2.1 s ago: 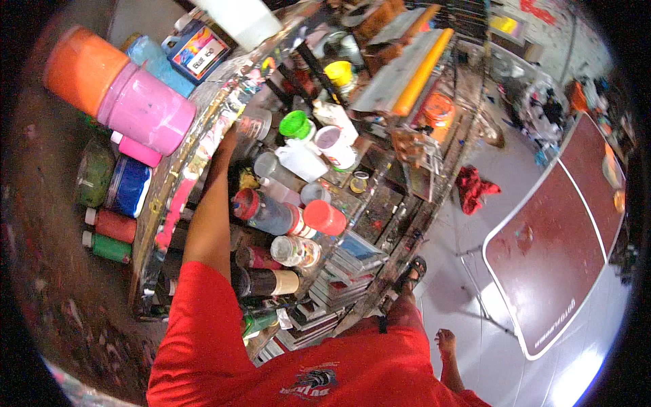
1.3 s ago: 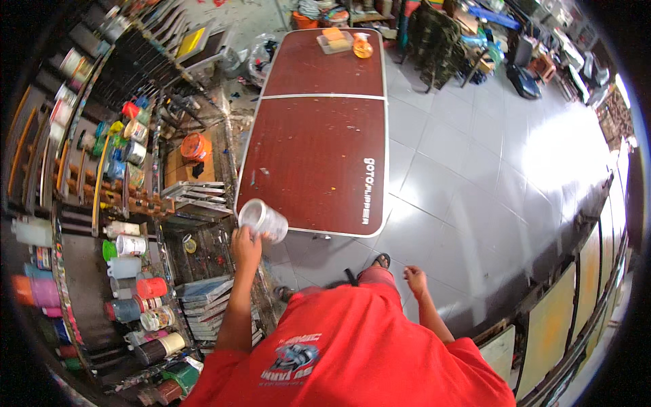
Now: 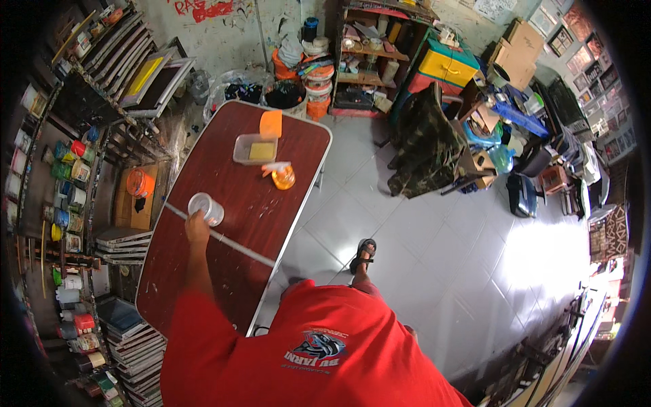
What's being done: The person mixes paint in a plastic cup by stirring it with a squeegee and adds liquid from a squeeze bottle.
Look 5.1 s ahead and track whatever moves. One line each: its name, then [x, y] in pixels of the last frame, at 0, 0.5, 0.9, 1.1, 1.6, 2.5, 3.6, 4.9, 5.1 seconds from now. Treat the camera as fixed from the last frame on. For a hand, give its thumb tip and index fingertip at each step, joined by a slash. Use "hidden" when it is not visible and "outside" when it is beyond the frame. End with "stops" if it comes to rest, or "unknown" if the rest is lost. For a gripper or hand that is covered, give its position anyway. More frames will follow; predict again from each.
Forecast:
bunch of red and yellow paint spatulas: [313, 64] [313, 64] [313, 64] [313, 64] [313, 64] [314, 73] [311, 71] [306, 67] [295, 63]
left hand: [202, 220]/[202, 214] [253, 200]/[230, 187] [284, 66]/[271, 61] [283, 51]/[274, 55] [302, 66]/[290, 65] [310, 84]/[304, 81] [311, 81]/[307, 78] [319, 77]/[311, 76] [316, 74]/[307, 74]
right hand: [398, 330]/[399, 329] [421, 183]/[421, 182] [374, 121]/[372, 126] [351, 86]/[347, 96] [316, 74]/[315, 80] [308, 82]/[313, 86] [308, 82]/[318, 84] [311, 79]/[314, 78] [305, 73]/[310, 75]

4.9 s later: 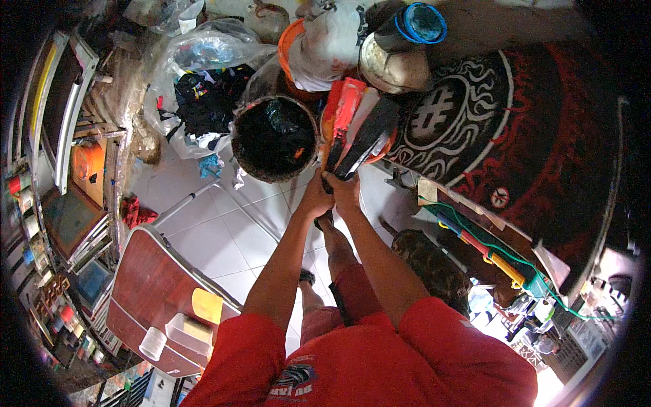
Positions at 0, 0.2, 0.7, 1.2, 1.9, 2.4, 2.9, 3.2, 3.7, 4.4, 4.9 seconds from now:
bunch of red and yellow paint spatulas: [337, 127] [303, 143] [147, 374] outside [326, 195] [352, 132] [342, 131] [341, 130] [340, 130] [323, 177] [304, 215]
bunch of black, white and blue paint spatulas: [362, 140] [341, 154] outside outside [362, 220] [378, 142] [368, 139] [367, 140] [365, 142] [360, 136] [361, 137]
left hand: [342, 187]/[331, 165] [330, 216]/[313, 194] [242, 396]/[208, 386] outside [344, 264]/[329, 242] [359, 190]/[349, 170] [350, 166]/[345, 159] [350, 165]/[346, 165] [350, 165]/[346, 164] [325, 220]/[316, 216] [318, 259]/[314, 260]
right hand: [326, 173]/[338, 163] [307, 206]/[321, 188] outside/[201, 394] outside [324, 256]/[326, 242] [347, 173]/[349, 166] [350, 163]/[352, 160] [353, 167]/[353, 162] [354, 172]/[355, 171] [351, 161]/[370, 155] [351, 153]/[380, 149]

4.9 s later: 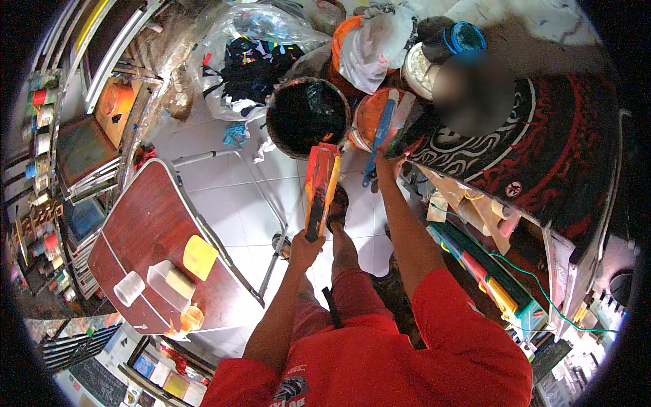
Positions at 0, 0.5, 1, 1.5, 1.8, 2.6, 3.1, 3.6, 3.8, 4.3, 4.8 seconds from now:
bunch of red and yellow paint spatulas: [320, 191] [309, 194] [283, 206] [111, 331] [115, 334] [107, 318] [100, 320] [105, 312] [106, 309] [115, 295] [112, 301]
left hand: [323, 238]/[318, 238] [321, 245]/[317, 243] [307, 270]/[303, 268] [159, 372]/[153, 362] [134, 358]/[132, 356] [104, 329]/[102, 325] [91, 315]/[90, 311] [94, 305]/[92, 299] [96, 302]/[94, 298] [108, 290]/[105, 283] [106, 300]/[102, 288]
right hand: [377, 147]/[404, 152] [379, 144]/[402, 152] [412, 154]/[406, 142] [392, 221]/[403, 205] [366, 292]/[385, 280] [259, 345]/[263, 334] [142, 338]/[131, 333] [163, 344]/[159, 337] [166, 345]/[161, 339] [163, 345]/[157, 338] [191, 368]/[188, 358]

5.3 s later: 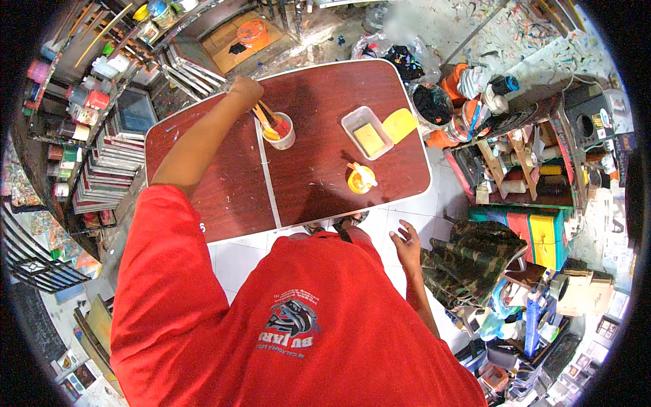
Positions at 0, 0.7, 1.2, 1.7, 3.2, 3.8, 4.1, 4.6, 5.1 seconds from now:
orange spray bottle: [361, 179] [361, 179] [363, 180] [362, 179] [314, 180] [324, 165] [324, 162] [332, 180] [338, 176]
left hand: [251, 102]/[252, 98] [254, 112]/[255, 105] [254, 130]/[254, 114] [259, 129]/[254, 113] [325, 190]/[324, 176] [307, 167]/[305, 162] [257, 126]/[251, 131] [303, 139]/[312, 137] [303, 138]/[311, 140]
right hand: [390, 235]/[401, 223] [362, 196]/[379, 174] [361, 195]/[378, 173] [359, 189]/[368, 168] [290, 153]/[294, 143] [301, 138]/[308, 141] [298, 142]/[305, 141] [315, 158]/[312, 156] [318, 157]/[316, 152]

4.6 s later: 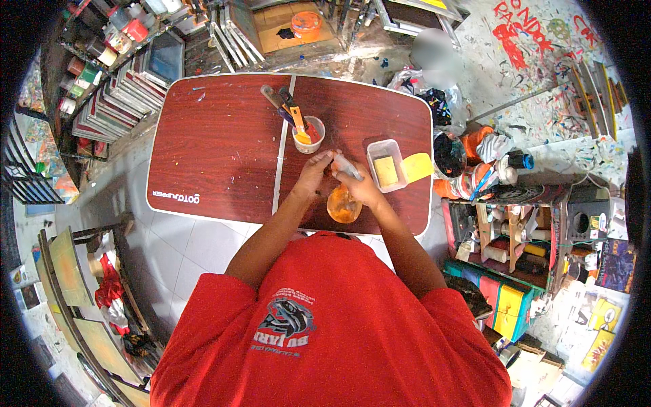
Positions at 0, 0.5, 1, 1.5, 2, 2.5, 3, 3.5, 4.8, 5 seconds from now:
orange spray bottle: [345, 200] [351, 198] [360, 190] [356, 169] [351, 161] [348, 167] [350, 168] [350, 168] [343, 184] [341, 185]
left hand: [330, 152]/[339, 153] [330, 150]/[337, 155] [331, 150]/[334, 155] [303, 149]/[308, 152] [284, 160]/[288, 161] [288, 109]/[259, 110] [294, 110]/[287, 107] [301, 111]/[298, 109] stops
right hand: [335, 174]/[333, 170] [338, 174]/[337, 168] [343, 174]/[343, 164] [331, 148]/[333, 145] [322, 142]/[325, 139] [320, 147]/[323, 144] [324, 143]/[331, 143] [323, 148]/[329, 146] [317, 158]/[324, 158] [316, 158]/[322, 159]

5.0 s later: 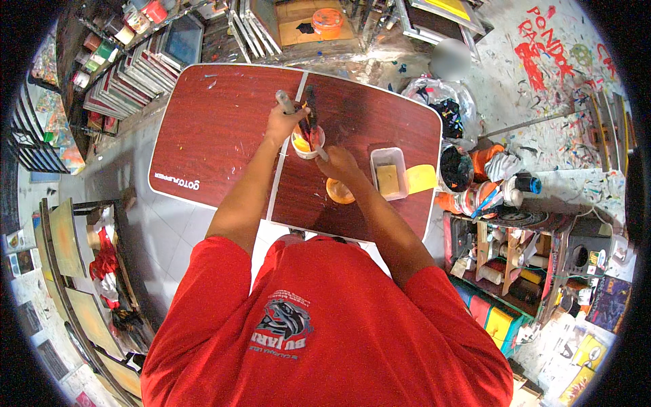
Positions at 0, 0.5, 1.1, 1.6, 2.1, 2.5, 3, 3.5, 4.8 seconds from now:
bunch of red and yellow paint spatulas: [304, 119] [301, 117] [290, 112] [299, 129] [309, 128] [310, 127] [310, 127] [311, 127] [305, 138]
orange spray bottle: [340, 188] [340, 191] [338, 193] [340, 194] [339, 195] [341, 197] [338, 199] stops
left hand: [307, 110]/[300, 110] [303, 96]/[253, 95] [295, 102]/[280, 104] [299, 120]/[301, 114] [308, 121]/[312, 111] [308, 120]/[309, 105] [313, 115]/[314, 114] [314, 115]/[315, 115] [316, 135]/[314, 130]
right hand: [317, 159]/[324, 160] [321, 161]/[326, 158] [319, 163]/[326, 162] [317, 162]/[326, 161] [319, 164]/[327, 163] [320, 166]/[328, 168] [317, 170]/[323, 168] stops

